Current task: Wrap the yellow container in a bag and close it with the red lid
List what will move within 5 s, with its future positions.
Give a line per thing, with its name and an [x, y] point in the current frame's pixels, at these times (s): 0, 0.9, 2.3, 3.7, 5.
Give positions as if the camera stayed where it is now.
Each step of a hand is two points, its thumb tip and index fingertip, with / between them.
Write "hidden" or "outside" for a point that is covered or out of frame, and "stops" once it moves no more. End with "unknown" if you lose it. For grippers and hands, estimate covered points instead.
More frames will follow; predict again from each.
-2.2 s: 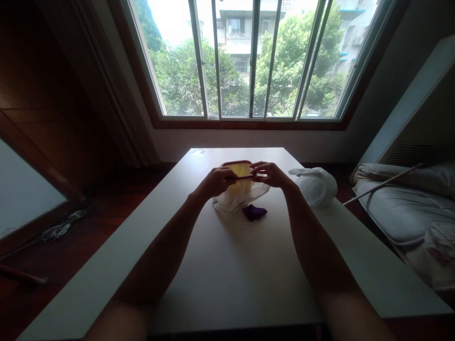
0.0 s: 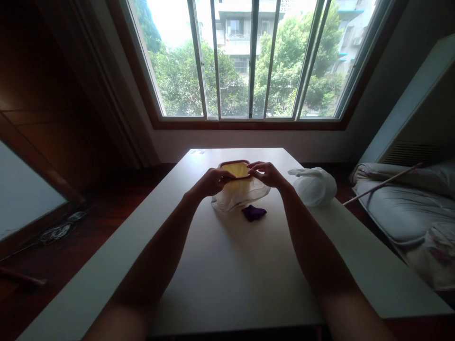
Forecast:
yellow plastic container: [237, 185] [234, 184] [250, 176] [276, 166] [282, 166]
red lid ring: [236, 170] [234, 171] [251, 163] [280, 154] [282, 154]
white plastic bag: [238, 195] [233, 195] [249, 178] [270, 167] [278, 167]
left hand: [230, 180]/[235, 179] [221, 174]/[225, 167] [235, 181]/[233, 175] [230, 191]/[232, 193] [243, 201]/[245, 202]
right hand: [248, 172]/[247, 172] [247, 170]/[243, 166] [252, 171]/[258, 169] [271, 157]/[272, 158] [268, 190]/[271, 188]

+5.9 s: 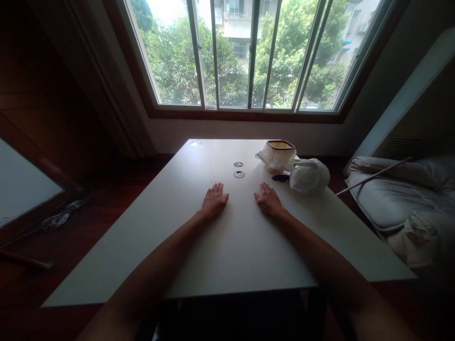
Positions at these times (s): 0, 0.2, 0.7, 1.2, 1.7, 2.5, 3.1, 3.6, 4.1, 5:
yellow plastic container: [279, 156] [279, 156] [279, 156] [279, 156] [279, 156] [279, 156] [278, 154] [273, 159] [240, 162] [222, 165]
red lid ring: [281, 145] [281, 145] [281, 145] [281, 145] [281, 145] [281, 145] [280, 144] [275, 148] [241, 149] [221, 153]
white plastic bag: [276, 157] [276, 157] [276, 157] [276, 157] [276, 157] [276, 157] [270, 157] [265, 161] [234, 164] [228, 168]
left hand: [227, 195]/[223, 185] [228, 196]/[223, 186] [229, 197]/[223, 188] [229, 197]/[223, 188] [229, 198]/[223, 188] [228, 196]/[225, 195] [228, 199]/[220, 210] [238, 209]/[226, 216] [224, 189]/[219, 176] [225, 170]/[219, 157]
right hand: [256, 194]/[261, 185] [257, 194]/[262, 186] [257, 196]/[262, 187] [257, 196]/[262, 187] [257, 196]/[263, 187] [257, 196]/[260, 191] [269, 152]/[275, 147] [267, 153]/[270, 151] [240, 158]/[239, 154] unknown

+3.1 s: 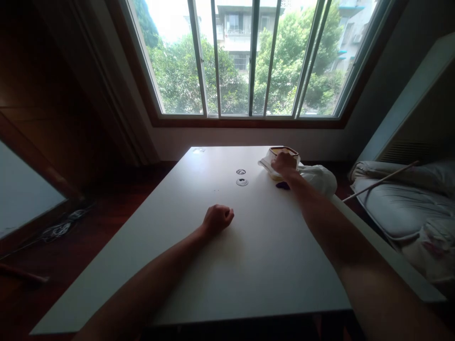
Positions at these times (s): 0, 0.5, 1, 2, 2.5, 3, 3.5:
yellow plastic container: [282, 161] [276, 166] [243, 170] [226, 173] [224, 173] [205, 182] [197, 182]
red lid ring: [284, 152] [278, 155] [244, 157] [224, 161] [221, 161] [204, 167] [194, 162]
white plastic bag: [273, 164] [268, 168] [237, 172] [231, 177] [228, 177] [210, 187] [201, 186]
left hand: [232, 210]/[224, 222] [243, 220]/[230, 228] [227, 199]/[222, 186] [229, 179]/[222, 166] [225, 177]/[219, 166] [206, 182]/[196, 168] [205, 190]/[189, 171]
right hand: [273, 159]/[279, 155] [270, 160]/[274, 158] [243, 167]/[242, 162] unknown

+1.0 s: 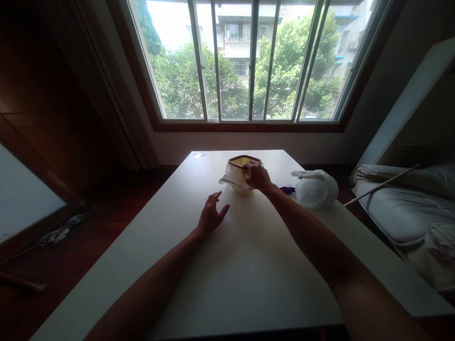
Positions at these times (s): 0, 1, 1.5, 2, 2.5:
yellow plastic container: [244, 175] [229, 177] [226, 177] [205, 187] [197, 188]
red lid ring: [245, 162] [226, 166] [223, 166] [205, 173] [194, 168]
white plastic bag: [237, 177] [234, 181] [230, 181] [210, 192] [200, 191]
left hand: [228, 205]/[223, 191] [229, 185]/[222, 171] [226, 182]/[219, 171] [206, 188]/[196, 174] [206, 196]/[189, 177]

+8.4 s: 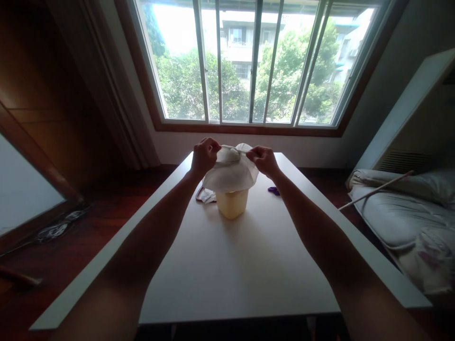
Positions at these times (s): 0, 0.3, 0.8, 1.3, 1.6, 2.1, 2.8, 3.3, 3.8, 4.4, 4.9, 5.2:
white plastic bag with handles: [230, 170] [231, 171] [231, 177] [231, 178] [228, 162] [234, 180] [228, 176] [226, 181] [220, 184] [227, 188] stops
left hand: [220, 147]/[219, 149] [210, 146]/[209, 144] [229, 150]/[230, 151] [227, 146]/[223, 137] [201, 135]/[199, 135] [233, 181]/[234, 172] [216, 162]/[214, 154] [208, 189]/[213, 186] [219, 184]/[216, 165] [227, 187]/[221, 169] unknown
right hand: [246, 155]/[247, 157] [251, 156]/[253, 158] [238, 157]/[239, 156] [244, 151]/[247, 148] [271, 148]/[271, 147] [246, 176]/[242, 179] [238, 171]/[238, 170] [238, 162]/[243, 172] [233, 177]/[232, 176] unknown

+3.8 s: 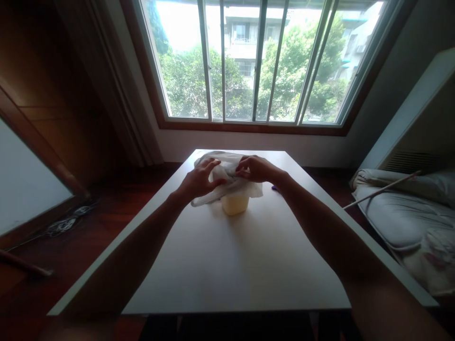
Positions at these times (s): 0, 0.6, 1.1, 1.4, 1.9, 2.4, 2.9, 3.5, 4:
white plastic bag with handles: [226, 181] [231, 186] [227, 188] [229, 186] [234, 185] [236, 189] [234, 196] [235, 207] [236, 207]

